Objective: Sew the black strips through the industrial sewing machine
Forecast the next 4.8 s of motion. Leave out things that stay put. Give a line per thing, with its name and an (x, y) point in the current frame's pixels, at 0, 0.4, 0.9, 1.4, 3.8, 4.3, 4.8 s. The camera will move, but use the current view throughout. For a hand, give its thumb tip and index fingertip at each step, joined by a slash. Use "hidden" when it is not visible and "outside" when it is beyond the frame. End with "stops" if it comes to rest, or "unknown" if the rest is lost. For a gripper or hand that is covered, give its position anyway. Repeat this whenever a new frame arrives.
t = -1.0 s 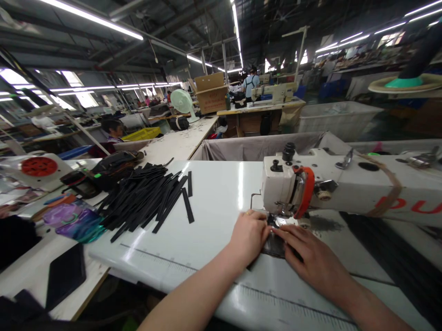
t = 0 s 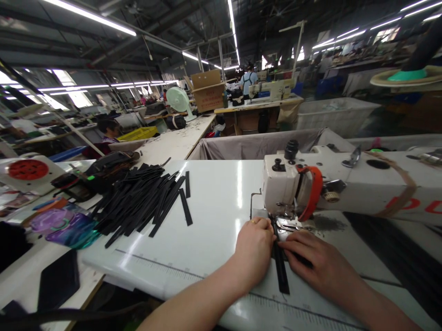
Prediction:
black fabric strip: (280, 260) (276, 251) (276, 242) (275, 235) (223, 244) outside outside
left hand: (273, 235)/(274, 236) (274, 231)/(274, 236) (273, 231)/(273, 235) (273, 229)/(273, 231) (225, 264)/(227, 244) unknown
right hand: (289, 250)/(280, 247) (288, 266)/(285, 274) (287, 248)/(278, 245) (287, 241)/(277, 231) unknown

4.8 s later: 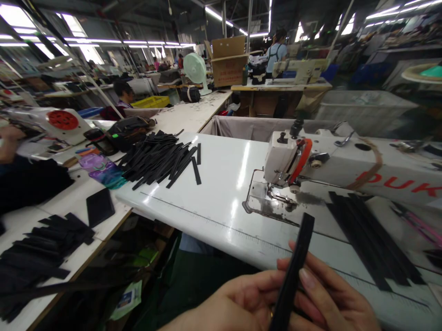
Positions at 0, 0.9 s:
black fabric strip: (294, 271) (281, 253)
left hand: outside/(307, 289) (272, 282)/(280, 305)
right hand: (297, 270)/(284, 248) (288, 250)/(291, 242)

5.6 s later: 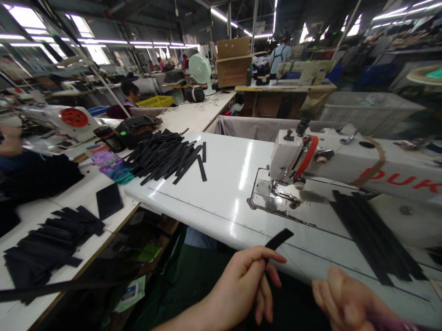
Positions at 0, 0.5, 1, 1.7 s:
black fabric strip: (266, 250) (268, 249) (310, 275) (298, 269)
pink-handled scissors: hidden hidden (378, 315) (360, 293)
left hand: (269, 255)/(281, 262) (286, 263)/(284, 263) (282, 292)/(303, 286) (283, 292)/(302, 265)

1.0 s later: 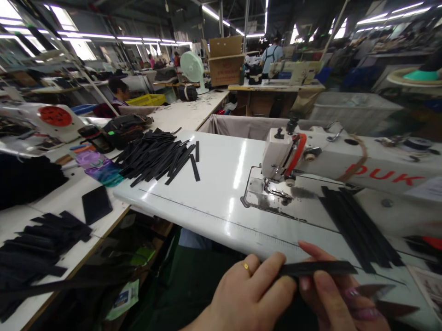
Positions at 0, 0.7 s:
black fabric strip: (300, 269) (289, 264)
pink-handled scissors: (363, 303) (347, 283)
left hand: (275, 287)/(294, 280) (275, 287)/(292, 260)
right hand: (311, 274)/(303, 247) (300, 276)/(295, 256)

